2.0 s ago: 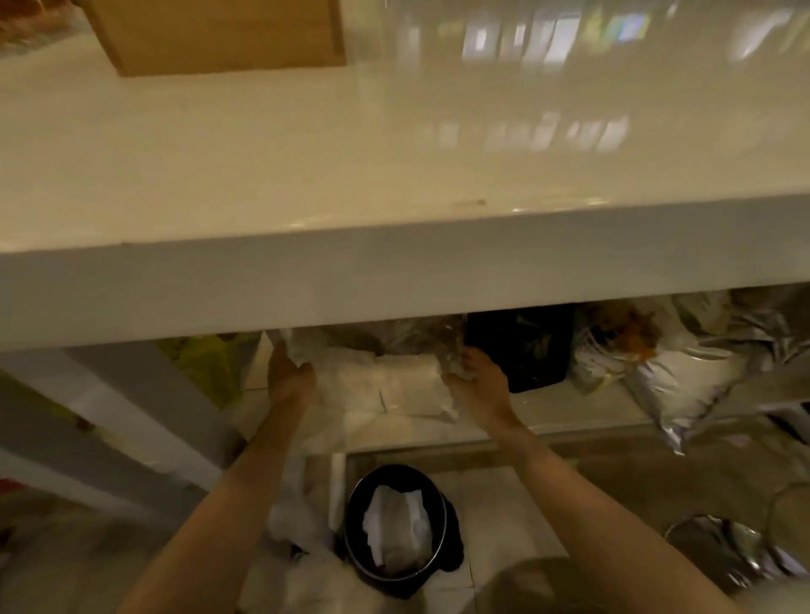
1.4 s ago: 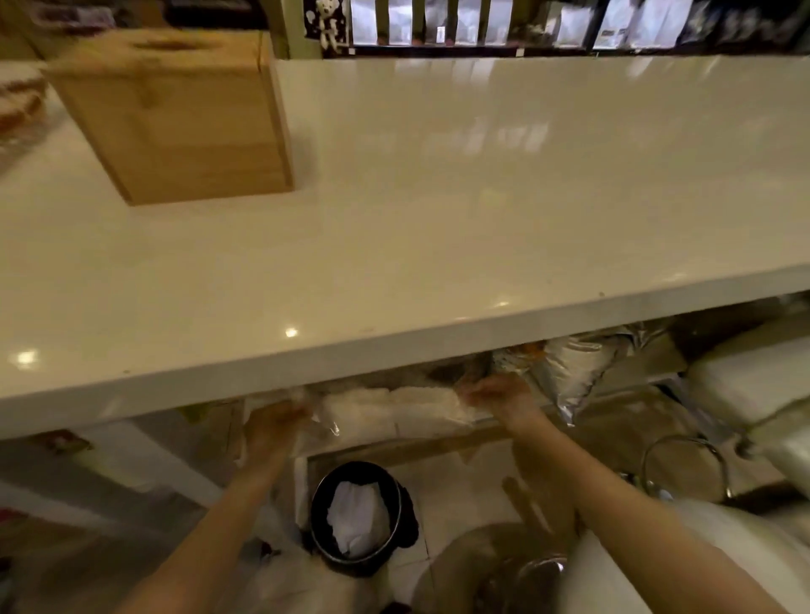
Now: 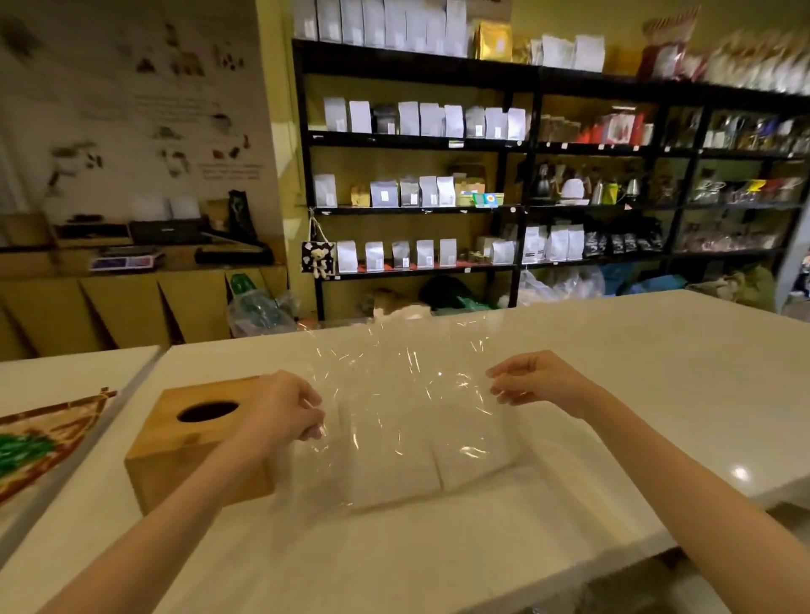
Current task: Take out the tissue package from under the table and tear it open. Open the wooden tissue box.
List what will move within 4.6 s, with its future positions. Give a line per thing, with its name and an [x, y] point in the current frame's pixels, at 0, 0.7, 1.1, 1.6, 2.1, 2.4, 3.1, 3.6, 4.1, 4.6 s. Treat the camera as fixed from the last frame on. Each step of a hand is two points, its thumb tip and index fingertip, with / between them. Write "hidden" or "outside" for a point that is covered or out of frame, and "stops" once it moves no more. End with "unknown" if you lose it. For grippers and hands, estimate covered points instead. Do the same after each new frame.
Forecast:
clear plastic bag: [408, 408] [398, 436] [400, 442] [403, 440] [397, 442] [391, 449] [389, 450] [410, 520] [409, 501] [408, 474]
stack of white tissues: [390, 453] [372, 464] [377, 472] [378, 470] [373, 459] [373, 457] [370, 432] stops
stack of white tissues: [471, 441] [448, 448] [445, 452] [445, 451] [446, 443] [446, 440] [417, 397] stops
left hand: [322, 415]/[318, 405] [354, 379]/[351, 373] [440, 365]/[447, 387] [437, 372]/[442, 399] [389, 371]/[390, 367] [356, 346]/[365, 376] [375, 367]/[382, 434] [405, 489]/[389, 449] [394, 473]/[374, 431] [386, 445]/[377, 396]
right hand: [497, 387]/[488, 378] [465, 402]/[465, 399] [466, 400]/[465, 401] [465, 376]/[464, 378] [391, 377]/[389, 356] [371, 400]/[374, 400] [413, 427]/[412, 427] outside/[451, 604] [440, 439]/[432, 418] [412, 376]/[401, 361]

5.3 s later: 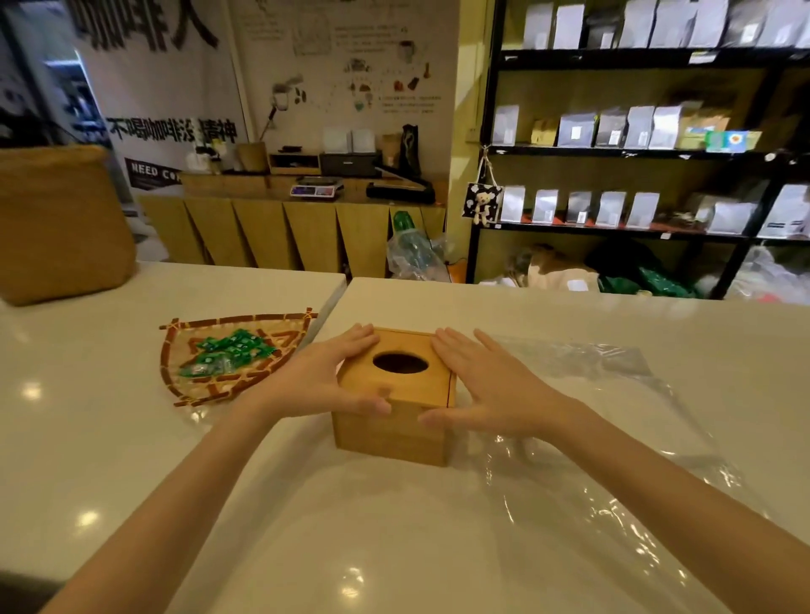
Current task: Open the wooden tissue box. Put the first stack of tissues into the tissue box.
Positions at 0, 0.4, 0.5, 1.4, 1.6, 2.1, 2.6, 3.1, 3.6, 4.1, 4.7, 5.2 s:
clear plastic bag: [607, 475] [607, 475] [607, 475] [607, 475] [607, 475] [613, 471] [681, 481] [658, 502] [593, 464] [598, 492] [604, 478] [612, 477]
stack of white tissues: [576, 437] [576, 437] [576, 437] [576, 437] [576, 437] [576, 437] [576, 437] [576, 437] [590, 441] [646, 481] outside outside
wooden tissue box with hinged lid: [397, 395] [400, 393] [401, 393] [405, 371] [418, 371] stops
left hand: [400, 411]/[389, 330] [391, 378]/[389, 329] [394, 344]/[395, 333] [389, 299]/[363, 284] [454, 306]/[442, 265] outside/[694, 524] [724, 549]/[731, 497] [708, 459]/[703, 420] [562, 386]/[549, 370] [559, 405]/[552, 386] [560, 417]/[560, 407] [578, 404]/[570, 380]
right hand: [416, 423]/[424, 334] [425, 382]/[423, 332] [424, 346]/[421, 339] [436, 314]/[432, 312] [501, 335]/[522, 313] [540, 422]/[575, 371] [730, 440]/[717, 421] [687, 533]/[656, 476] [590, 466]/[573, 438] [664, 543]/[635, 468] outside outside

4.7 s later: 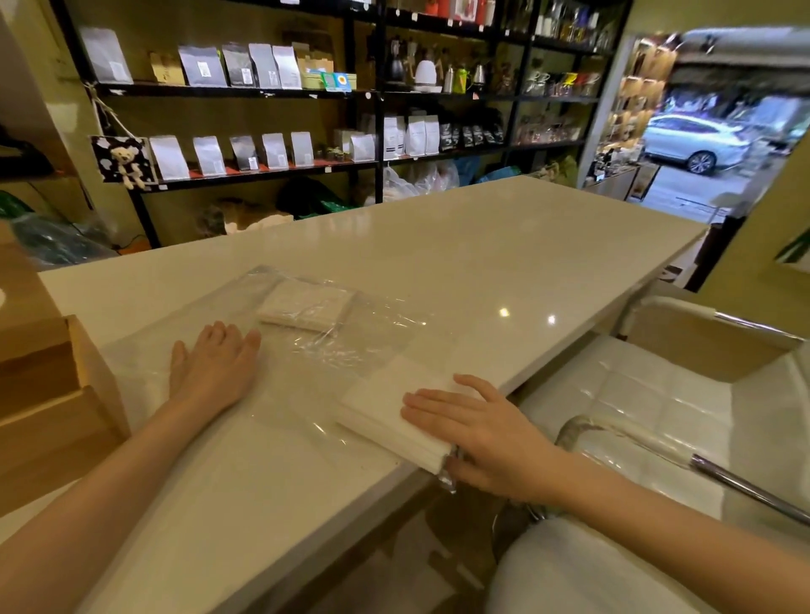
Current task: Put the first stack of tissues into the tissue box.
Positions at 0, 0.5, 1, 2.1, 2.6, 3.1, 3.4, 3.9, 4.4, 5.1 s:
clear plastic bag: [297, 373] [297, 369] [258, 320] stops
stack of white tissues: [405, 411] [435, 318] [231, 296] outside outside outside outside [14, 405] [20, 412] [26, 414]
left hand: [242, 345]/[246, 337] [244, 326]/[237, 308] [163, 269]/[235, 336] outside outside outside outside outside outside outside
right hand: [434, 467]/[400, 408] [465, 305]/[459, 285] [256, 280]/[242, 279] [32, 294]/outside outside [3, 336]/[25, 330] [25, 349]/[58, 333] [32, 370]/[66, 356] [52, 357]/[77, 350] [88, 393]/[83, 377]

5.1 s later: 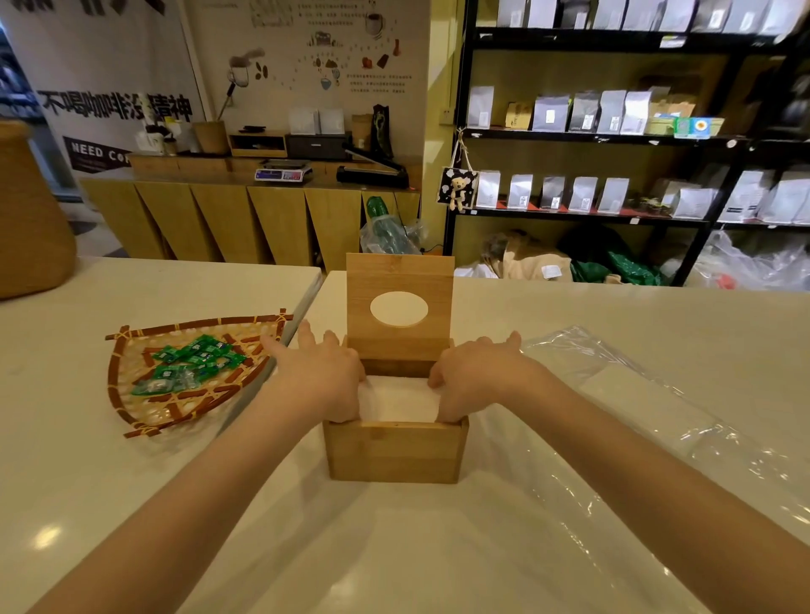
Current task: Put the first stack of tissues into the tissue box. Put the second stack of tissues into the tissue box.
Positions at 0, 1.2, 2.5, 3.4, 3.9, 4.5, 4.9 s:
clear plastic bag: [639, 443] [639, 532] [602, 481] [601, 482] [568, 442] [606, 458] [618, 481]
stack of white tissues: [399, 403] [428, 411] stops
stack of white tissues: [648, 408] [648, 408] [657, 409] outside outside outside outside
left hand: [345, 400]/[361, 368] outside/[790, 503] [591, 372]/[590, 348] [653, 410]/[660, 382] [711, 485]/[739, 465] outside/[805, 481] [680, 351]/[752, 396]
right hand: [445, 414]/[437, 391] [788, 445]/[754, 421] [674, 475]/[669, 418] outside outside outside outside

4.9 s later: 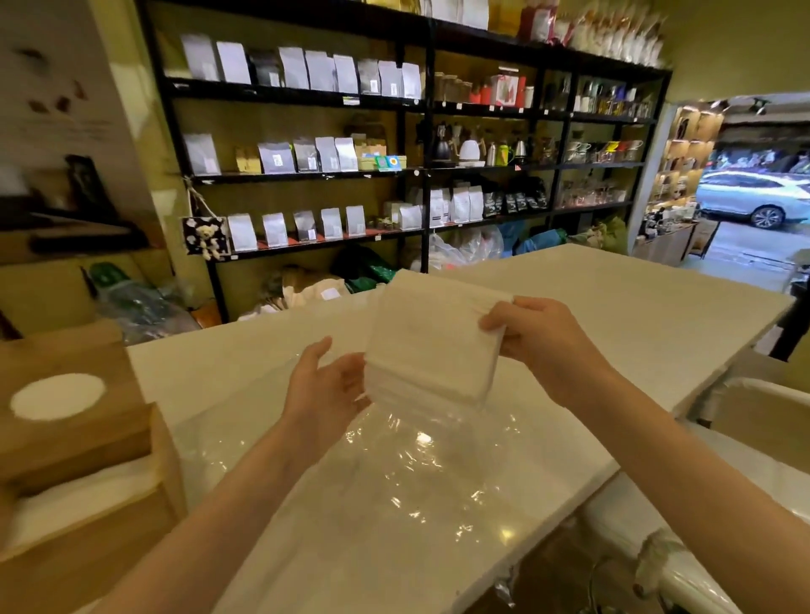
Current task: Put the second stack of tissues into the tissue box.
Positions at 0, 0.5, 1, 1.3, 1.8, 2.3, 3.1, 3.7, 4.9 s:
stack of white tissues: [434, 339] [292, 348] [79, 423] [40, 441] [58, 466] [61, 475] [70, 468] [75, 485] [79, 493]
left hand: [335, 339]/[383, 354] [219, 352]/[295, 368] [33, 433]/[74, 390] outside/[31, 419] outside/[2, 444] outside/[6, 462] [1, 453]/[1, 461] [21, 479]/[20, 482] [31, 539]/[23, 506]
right hand: [477, 323]/[481, 325] [329, 336]/[304, 301] [176, 453]/[130, 343] [107, 397]/[93, 409] [109, 428]/[95, 439] [114, 429]/[104, 442] [113, 424]/[131, 409] [116, 440]/[139, 441] [129, 495]/[149, 450]

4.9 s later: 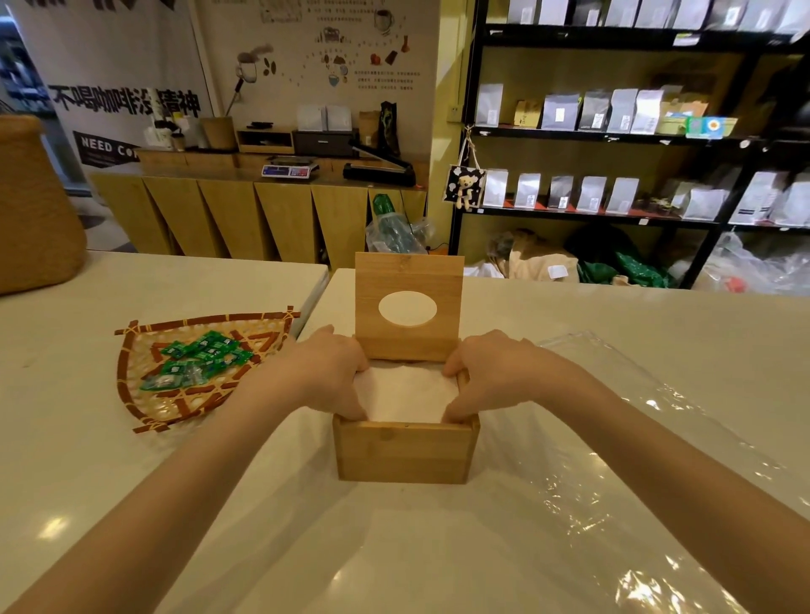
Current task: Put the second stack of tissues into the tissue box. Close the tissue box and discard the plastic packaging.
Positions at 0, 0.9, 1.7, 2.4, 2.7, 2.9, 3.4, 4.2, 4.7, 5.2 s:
clear plastic bag: [620, 468] [620, 468] [620, 468] [620, 468] [620, 468] [630, 519] [649, 513] [674, 480] [669, 444] [736, 304]
wooden tissue box with hinged lid: [408, 361] [408, 361] [405, 365] [408, 413] stops
left hand: [372, 412]/[362, 380] [405, 407]/[402, 376] [382, 313]/[382, 253] [389, 422]/[394, 372] [604, 489]/[558, 429] [606, 518]/[537, 447] [582, 469]/[553, 417] [588, 392]/[558, 357] [599, 313]/[593, 308] [649, 236]/[548, 170]
right hand: [437, 416]/[446, 380] [422, 407]/[414, 376] [434, 302]/[430, 255] [447, 431]/[425, 392] [604, 370]/[584, 337] [677, 395]/[673, 374] [685, 438]/[727, 427] [791, 407]/[796, 380] outside outside

